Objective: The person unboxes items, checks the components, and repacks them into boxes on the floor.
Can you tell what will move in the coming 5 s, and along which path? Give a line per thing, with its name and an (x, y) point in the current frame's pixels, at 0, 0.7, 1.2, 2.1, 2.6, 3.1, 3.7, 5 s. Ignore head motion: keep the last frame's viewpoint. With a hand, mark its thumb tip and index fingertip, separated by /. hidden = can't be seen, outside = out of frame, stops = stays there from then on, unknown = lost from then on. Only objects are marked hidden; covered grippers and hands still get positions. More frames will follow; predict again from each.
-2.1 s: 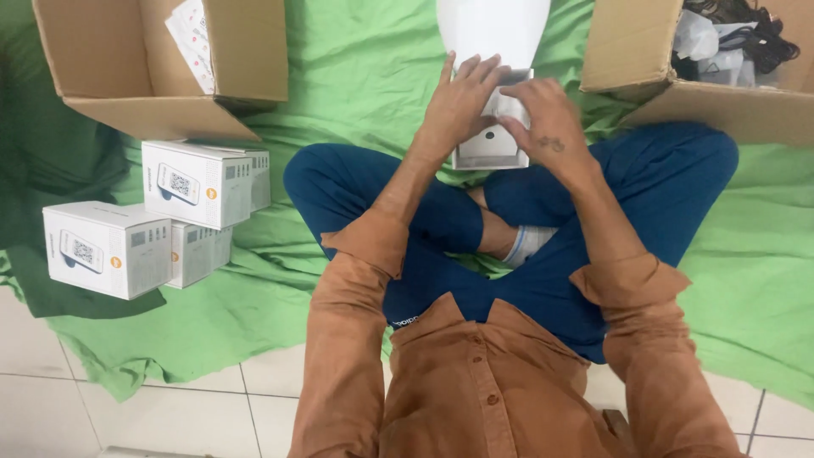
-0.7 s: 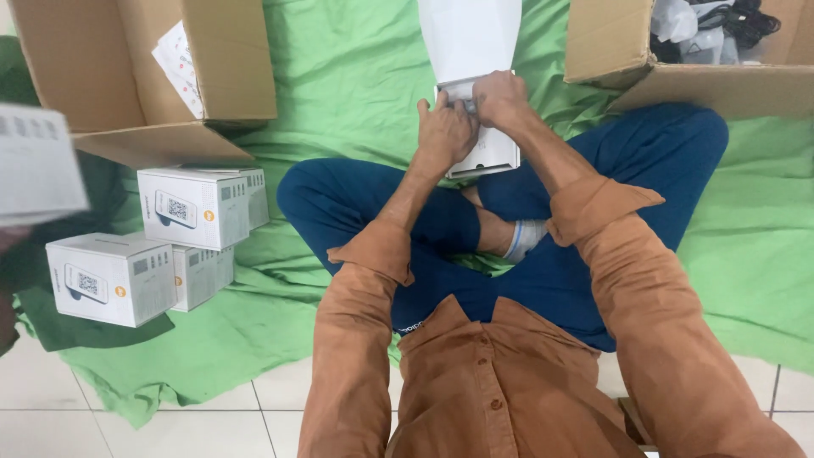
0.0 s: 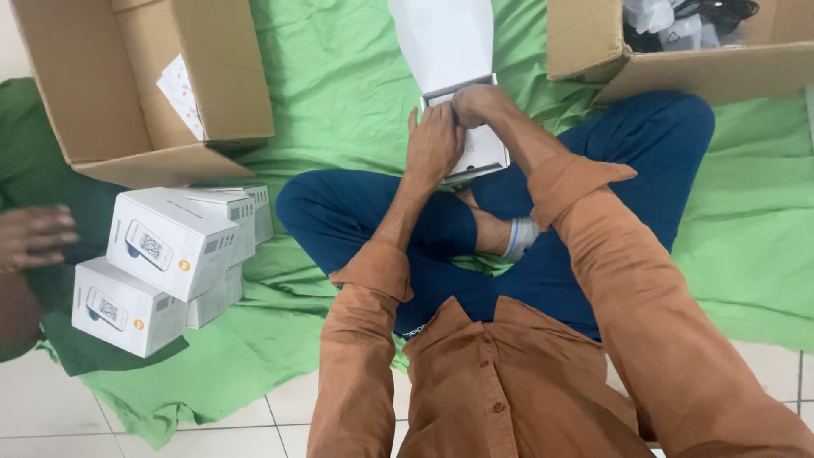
white product box with QR picture: (466, 127) (465, 124) (464, 87) (489, 75) (465, 91) (463, 95) (473, 105) (456, 88)
bagged charger with black cable: hidden hidden (451, 96) (533, 92) (513, 96) (507, 99) hidden hidden
left hand: (460, 125)/(452, 110) (457, 122)/(449, 110) (450, 100)/(440, 67) (480, 68)/(451, 31) (455, 125)/(434, 102) (435, 99)/(421, 93) (717, 24)/(724, 14) (445, 86)/(417, 54)
right hand: (470, 119)/(470, 116) (468, 123)/(466, 121) (460, 109)/(468, 105) (529, 105)/(539, 56) (507, 111)/(504, 70) (499, 117)/(501, 72) (739, 29)/(749, 15) (470, 89)/(494, 46)

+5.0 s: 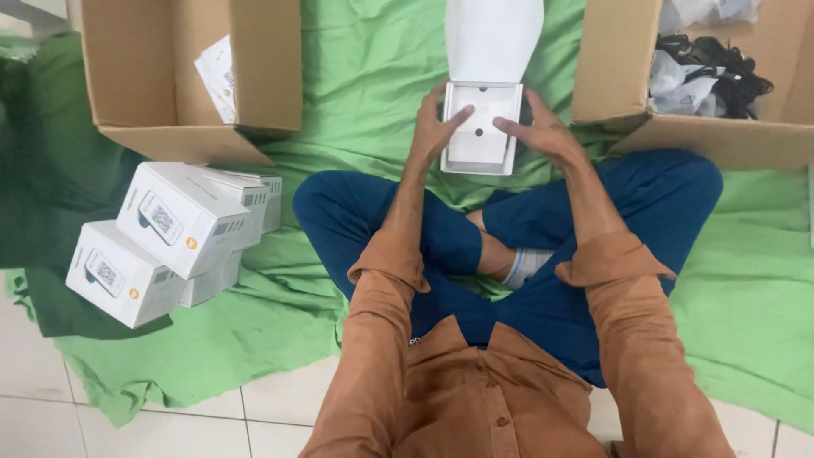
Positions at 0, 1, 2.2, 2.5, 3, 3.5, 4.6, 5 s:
white product box with QR picture: (482, 122) (476, 112) (489, 128) (496, 126) (486, 129) (478, 142) (487, 64) (486, 69)
left hand: (470, 118)/(448, 83) (452, 72)/(425, 54) (452, 129)/(446, 98) (448, 138)/(447, 99) (455, 140)/(446, 104) (460, 154)/(445, 118) (447, 82)/(444, 30) (444, 71)/(441, 22)
right hand: (496, 125)/(523, 89) (500, 72)/(525, 42) (511, 141)/(523, 82) (512, 144)/(520, 87) (509, 145)/(516, 88) (521, 178)/(501, 117) (524, 87)/(535, 28) (523, 79)/(537, 26)

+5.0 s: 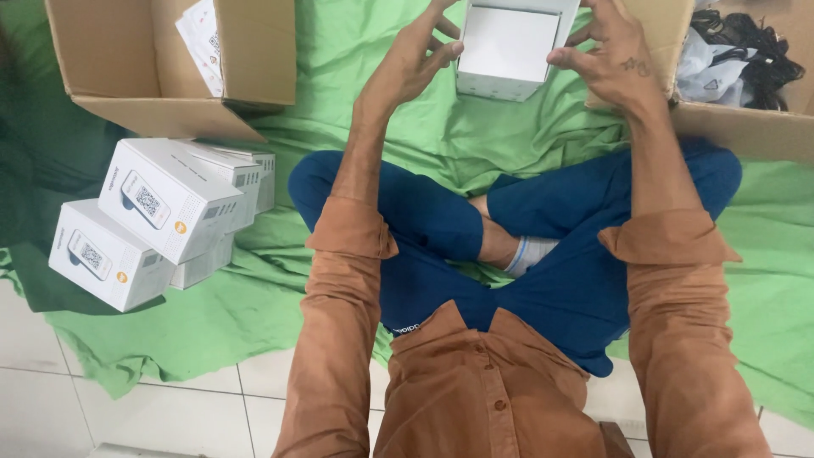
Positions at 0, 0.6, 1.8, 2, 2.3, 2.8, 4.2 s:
white product box with QR picture: (509, 48) (505, 70) hidden hidden hidden hidden hidden
white product box with QR picture: hidden hidden hidden hidden hidden (108, 178) (469, 93)
left hand: (461, 47)/outside (472, 88)/(468, 53) outside outside (791, 142)/outside (242, 197)/(195, 189) (404, 56)/(390, 20)
right hand: (548, 60)/outside (522, 101)/(541, 58) outside outside outside (361, 131)/(359, 84) (522, 70)/(532, 22)

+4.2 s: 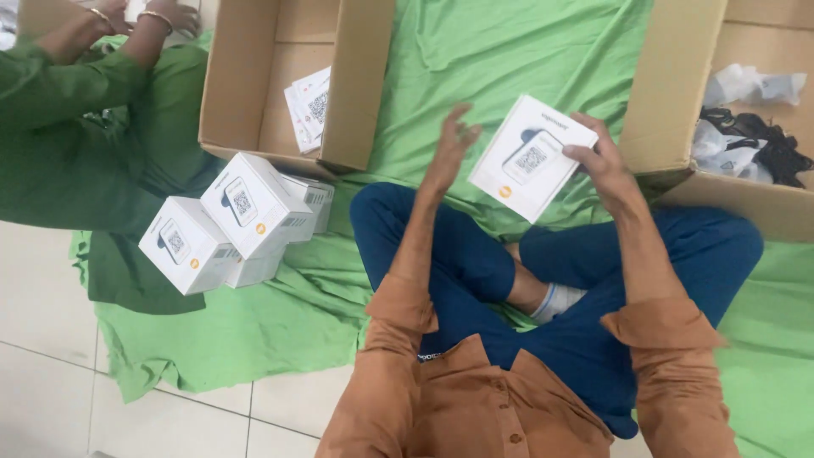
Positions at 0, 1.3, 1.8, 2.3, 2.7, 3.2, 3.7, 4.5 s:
white product box with QR picture: (532, 158) (550, 163) (551, 144) (570, 129) (571, 136) (548, 145) (544, 161) (540, 169)
left hand: (477, 129)/(467, 105) (535, 154)/(528, 125) (508, 146)/(489, 149) (525, 196)/(554, 139) (547, 188)/(549, 161) (559, 198)/(540, 188) (547, 189)/(539, 182) (511, 181)/(523, 143)
right hand: (572, 148)/(580, 118) (554, 206)/(595, 137) (566, 191)/(612, 144) (542, 214)/(581, 151) (529, 203)/(562, 151) (576, 149)/(599, 128) (545, 154)/(548, 135) (550, 189)/(554, 148)

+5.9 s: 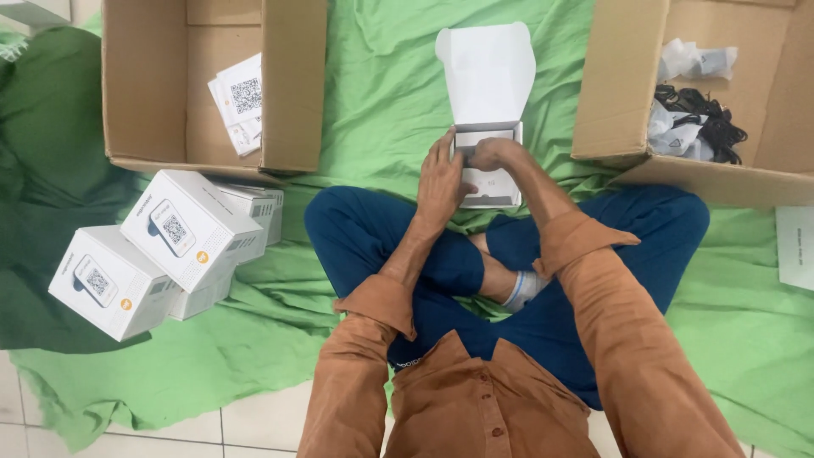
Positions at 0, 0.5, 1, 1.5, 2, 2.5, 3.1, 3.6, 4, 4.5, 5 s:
white product box with QR picture: (487, 158) (487, 153) (488, 165) (489, 152) (473, 149) (473, 149) (498, 139) (511, 145) (507, 146) (504, 151) (494, 165)
bagged charger with black cable: hidden hidden (562, 180) (662, 198) (686, 124) hidden hidden hidden hidden hidden hidden
left hand: (474, 193)/(463, 155) (476, 186)/(458, 129) (486, 134)/(466, 106) (499, 183)/(511, 111) (669, 132)/(678, 117) (422, 95)/(423, 96) (460, 86)/(461, 58) (486, 171)/(474, 103) (475, 156)/(469, 104) (480, 141)/(476, 104) (464, 178)/(469, 127)
right hand: (470, 160)/(483, 161) (472, 162)/(476, 142) (555, 195)/(572, 171) (641, 210)/(673, 172) (681, 138)/(689, 125) (674, 110)/(679, 102) (544, 91)/(549, 57) (534, 146)/(544, 96) (535, 151)/(543, 105) (528, 167)/(545, 115) (533, 210)/(527, 142)

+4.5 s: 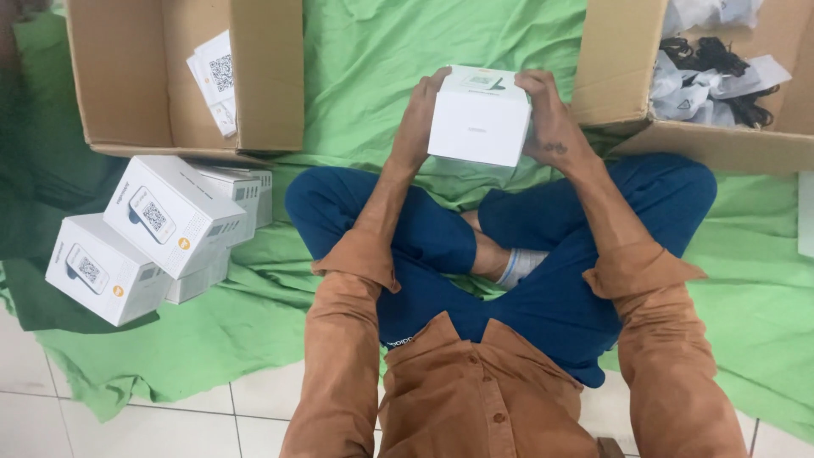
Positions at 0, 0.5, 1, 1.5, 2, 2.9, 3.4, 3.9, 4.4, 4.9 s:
white product box with QR picture: (480, 117) (474, 132) (497, 91) (503, 74) (497, 67) (478, 78) (635, 117) hidden hidden hidden
left hand: (454, 108)/(448, 67) (443, 147)/(446, 92) (430, 134)/(440, 74) (458, 87)/(462, 34) (453, 81)/(453, 32) (444, 84)/(433, 57) (593, 164)/(607, 99) unknown
right hand: (505, 133)/(518, 76) (515, 179)/(506, 107) (531, 169)/(533, 93) (547, 89)/(540, 41) (540, 77)/(526, 45) (509, 90)/(533, 51) (587, 198)/(683, 127) unknown

